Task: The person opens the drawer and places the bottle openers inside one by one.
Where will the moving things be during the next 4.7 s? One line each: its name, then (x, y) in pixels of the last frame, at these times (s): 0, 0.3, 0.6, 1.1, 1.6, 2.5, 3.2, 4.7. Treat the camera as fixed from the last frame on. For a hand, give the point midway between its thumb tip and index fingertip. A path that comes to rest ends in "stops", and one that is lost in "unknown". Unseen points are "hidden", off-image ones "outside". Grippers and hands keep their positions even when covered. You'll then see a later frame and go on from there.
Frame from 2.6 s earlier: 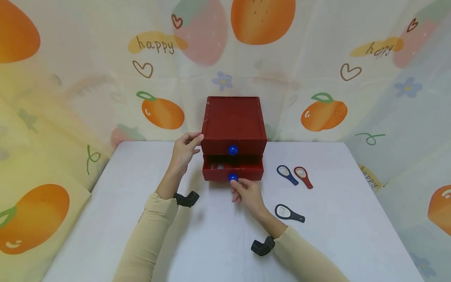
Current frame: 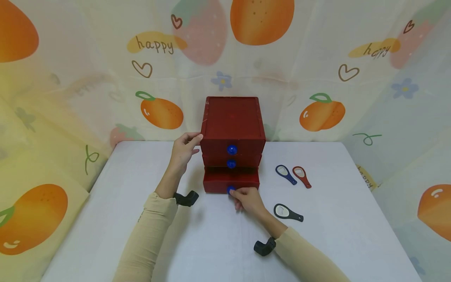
red drawer with blue knob: (231, 183) (232, 187) (233, 191) (232, 195) stops
black bottle opener: (288, 213) (288, 213) (288, 213) (288, 213) (288, 213) (288, 213) (288, 213) (286, 200)
right hand: (227, 195) (229, 203) (228, 211) (229, 220) (232, 225) (279, 211) (292, 218) (291, 208)

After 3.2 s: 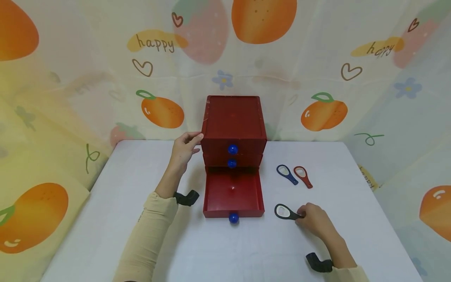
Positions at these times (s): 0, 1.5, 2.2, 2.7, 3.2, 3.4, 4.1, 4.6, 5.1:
black bottle opener: (289, 213) (287, 201) (280, 186) (259, 180) (236, 178) (231, 180) (224, 186) (222, 189) (222, 190)
right hand: (293, 218) (291, 208) (283, 196) (263, 188) (242, 183) (235, 183) (230, 187) (228, 191) (230, 186)

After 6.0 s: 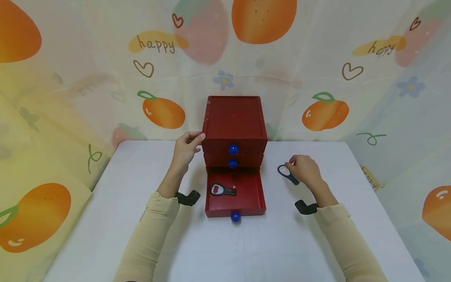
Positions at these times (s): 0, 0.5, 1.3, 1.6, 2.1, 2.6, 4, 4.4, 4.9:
blue bottle opener: (288, 174) (288, 174) (287, 174) (287, 174) (287, 175) (287, 171) (268, 173) (255, 177) (240, 183)
right hand: (283, 165) (294, 178) (289, 182) (288, 182) (287, 182) (287, 179) (271, 180) (259, 184) (244, 188)

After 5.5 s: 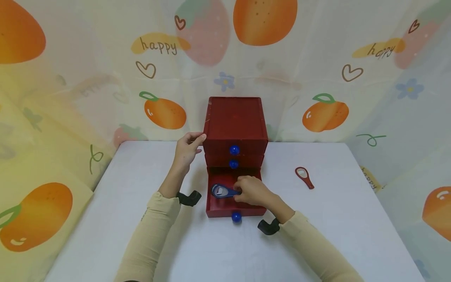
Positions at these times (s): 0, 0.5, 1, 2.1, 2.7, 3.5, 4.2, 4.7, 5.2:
blue bottle opener: (225, 192) (223, 200) (223, 203) stops
red bottle opener: (304, 177) (304, 177) (304, 177) (304, 177) (304, 177) (303, 177) (304, 178) (302, 173) (297, 169)
right hand: (230, 195) (226, 200) (226, 201) (276, 173) (299, 172) (304, 185) (303, 185) (301, 180) (297, 175)

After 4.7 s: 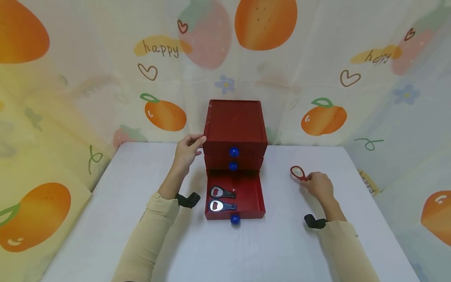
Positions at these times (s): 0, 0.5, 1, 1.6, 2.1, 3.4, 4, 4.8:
red bottle opener: (301, 175) (297, 171) (289, 172) (280, 175) (270, 177) (245, 189) stops
right hand: (299, 183) (296, 177) (289, 178) (279, 182) (270, 183) (246, 193) stops

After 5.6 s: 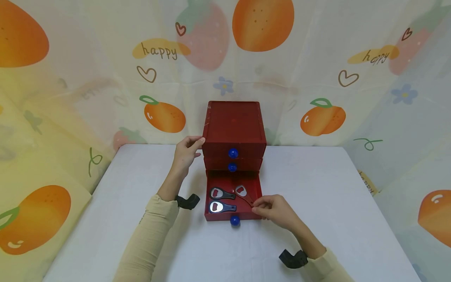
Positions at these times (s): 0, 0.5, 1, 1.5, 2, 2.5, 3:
red drawer with blue knob: (235, 198) (235, 198) (235, 198) (233, 198) (232, 195) (231, 189) (231, 180)
right hand: (248, 208) (243, 215) (234, 227) (228, 223) (226, 215) (225, 201) (226, 187)

